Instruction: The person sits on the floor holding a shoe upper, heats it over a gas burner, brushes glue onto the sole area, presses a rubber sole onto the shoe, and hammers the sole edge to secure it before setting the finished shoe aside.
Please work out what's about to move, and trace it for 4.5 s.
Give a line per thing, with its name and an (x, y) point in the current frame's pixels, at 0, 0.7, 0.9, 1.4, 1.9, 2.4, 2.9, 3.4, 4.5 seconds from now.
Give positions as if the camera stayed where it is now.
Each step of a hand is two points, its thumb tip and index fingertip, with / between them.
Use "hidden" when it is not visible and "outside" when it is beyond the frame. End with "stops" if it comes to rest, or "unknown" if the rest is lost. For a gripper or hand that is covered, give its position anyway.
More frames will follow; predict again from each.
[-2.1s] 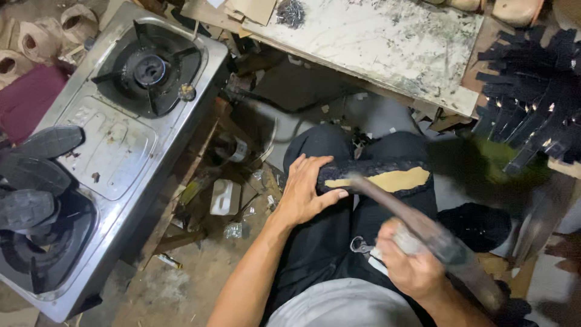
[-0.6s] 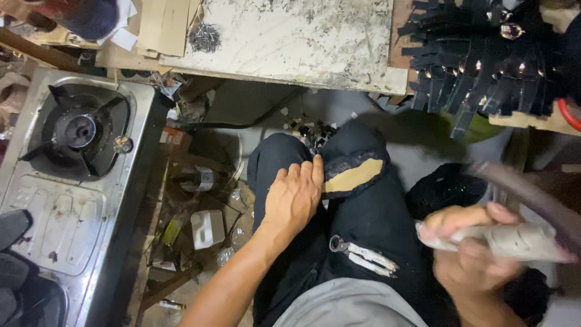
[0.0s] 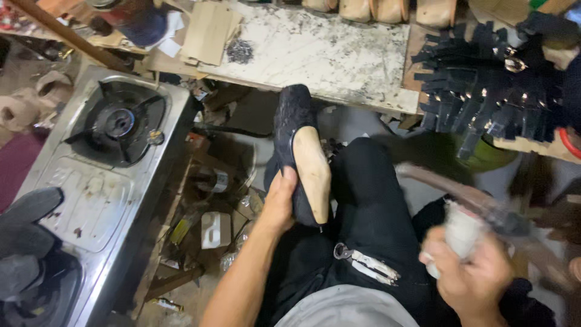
black shoe upper on wooden last: (302, 156) (275, 172) (271, 175) (250, 183) (262, 184) (262, 185) (277, 184) (281, 184) (278, 210)
hammer with white wrapped handle: (468, 227) (388, 214) (381, 146) (363, 77) (381, 99) stops
pincers with white handles: (365, 263) (365, 263) (365, 263) (365, 263) (350, 256) (358, 241) (340, 266) (343, 263) (281, 82)
left hand: (289, 166)/(312, 161) (251, 164)/(286, 162) (246, 168)/(283, 164) (226, 179)/(258, 172) (239, 177)/(272, 173) (240, 178)/(274, 177) (275, 198)/(281, 177) (280, 198)/(284, 177) (265, 212)/(288, 206)
right hand: (441, 241)/(450, 218) (382, 233)/(391, 207) (380, 165)/(389, 134) (364, 108)/(367, 91) (357, 272)/(358, 239) (361, 258)/(359, 244) (343, 272)/(330, 266) (346, 271)/(338, 275) (289, 97)/(291, 91)

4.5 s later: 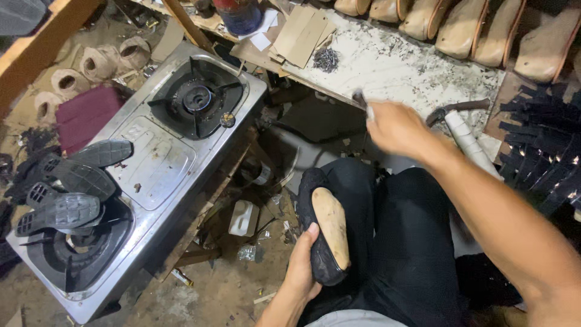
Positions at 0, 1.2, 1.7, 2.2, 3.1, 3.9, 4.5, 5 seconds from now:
black shoe upper on wooden last: (324, 227) (357, 276) outside outside (398, 291) (367, 273) (376, 279) (379, 282)
pincers with white handles: (366, 105) (401, 280) stops
left hand: (312, 226)/(334, 225) (337, 222)/(357, 208) outside/(374, 271) outside/(385, 308) (395, 308)/(396, 252) (349, 250)/(353, 236) (359, 259)/(362, 246) (363, 259)/(365, 248)
right hand: (367, 121)/(369, 115) (374, 269)/(359, 247) outside/(373, 305) outside/(389, 315) (422, 303)/(431, 289) (395, 277)/(406, 266) (402, 284)/(415, 263) (410, 283)/(419, 267)

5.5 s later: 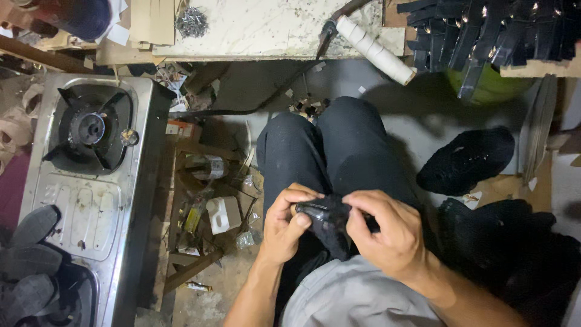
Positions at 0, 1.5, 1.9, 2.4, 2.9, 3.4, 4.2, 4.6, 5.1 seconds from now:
black shoe upper on wooden last: (329, 223) (316, 219) (322, 221) (326, 227) (300, 172) (315, 152) (324, 147) (329, 146) (334, 145)
hammer with white wrapped handle: (366, 44) (366, 44) (366, 44) (366, 44) (366, 44) (366, 44) (369, 153) (336, 173) (332, 169)
left hand: (311, 219)/(313, 199) (287, 145)/(312, 170) (300, 148)/(322, 173) (308, 154)/(328, 169) (240, 133)/(269, 136) (297, 180)/(278, 141) (300, 177)/(284, 148) (303, 179)/(285, 150) (307, 177)/(284, 143)
right hand: (353, 207)/(353, 196) (336, 185)/(320, 165) (333, 190)/(311, 161) (327, 195)/(313, 167) (308, 191)/(301, 130) (342, 172)/(317, 134) (351, 163)/(351, 154) (334, 189)/(334, 172) (341, 190)/(335, 170)

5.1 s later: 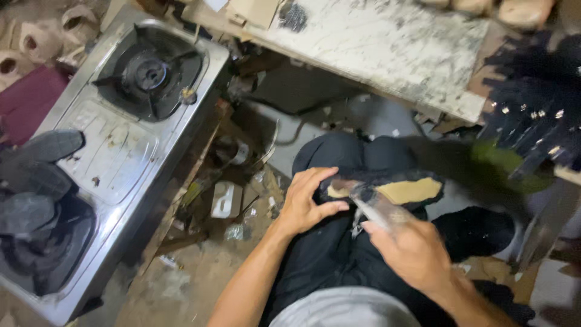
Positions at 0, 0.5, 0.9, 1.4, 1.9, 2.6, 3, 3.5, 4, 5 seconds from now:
black shoe upper on wooden last: (381, 189) (379, 189) (381, 187) (383, 183) (376, 202) (397, 266) (418, 264) (423, 262) (428, 268) (428, 268)
hammer with white wrapped handle: (374, 211) (419, 255) (446, 108) (463, 123) stops
pincers with white handles: (358, 227) (358, 227) (358, 227) (363, 246) (370, 269) (409, 69) (407, 81) stops
black strap with gold buckle: hidden hidden hidden hidden hidden hidden hidden outside (386, 194) (284, 159)
left hand: (343, 208)/(334, 169) (345, 208)/(335, 167) (344, 202)/(335, 164) (338, 182)/(335, 161) (328, 204)/(327, 189) (368, 298)/(370, 244) (407, 316)/(388, 239) (405, 309)/(391, 245) (393, 214)/(394, 214) (281, 169)/(290, 156)
right hand: (376, 233)/(376, 213) (370, 241)/(370, 216) (429, 132)/(450, 104) (367, 227)/(365, 217) (389, 291)/(387, 282) (403, 74)/(405, 69) (560, 93)/(566, 69) outside (387, 235)/(397, 201) (415, 271)/(420, 238)

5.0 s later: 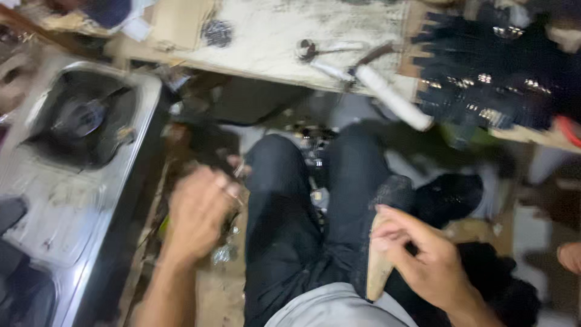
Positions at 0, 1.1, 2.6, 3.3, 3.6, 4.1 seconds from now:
black shoe upper on wooden last: (385, 232) (385, 232) (385, 232) (385, 232) (387, 243) (371, 252)
black strap with gold buckle: (227, 173) (379, 248) (370, 259) (371, 260) (366, 255) (345, 276)
left hand: (225, 183)/(233, 168) (345, 240)/(345, 248) (345, 255)/(345, 260) (348, 254)/(348, 258) (344, 249)/(344, 252) (331, 258)/(332, 257)
right hand: (385, 249)/(383, 215) (433, 259)/(427, 264) (409, 284)/(406, 285) (403, 277)/(399, 277) (394, 273)/(392, 274) (373, 286)/(375, 284)

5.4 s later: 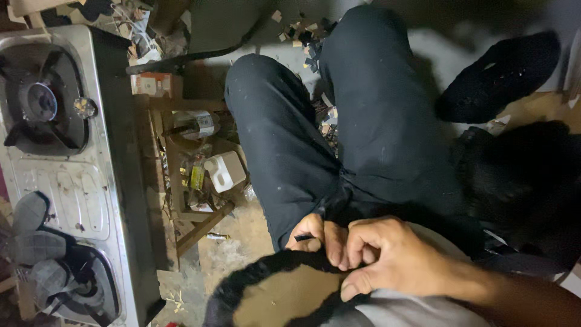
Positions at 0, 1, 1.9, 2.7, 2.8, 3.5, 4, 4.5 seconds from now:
black shoe upper on wooden last: (277, 292) (383, 109) (455, 128) (295, 108) (291, 112) (292, 123) (307, 113) (307, 100)
hammer with white wrapped handle: outside outside outside outside outside outside outside (391, 107)
black strap with gold buckle: (307, 239) (367, 151) (415, 194) (289, 138) (290, 139) (302, 123) (295, 125) (294, 114)
left hand: (299, 228)/(313, 232) (332, 127)/(337, 131) (370, 177)/(387, 151) (310, 150)/(288, 105) (310, 155)/(286, 105) (315, 149)/(291, 111) (313, 144)/(278, 96) (313, 135)/(270, 81)
right hand: (347, 292)/(357, 268) (380, 195)/(401, 128) (438, 216)/(419, 107) (313, 140)/(305, 131) (315, 143)/(307, 135) (308, 133)/(315, 115) outside (386, 125)/(387, 110)

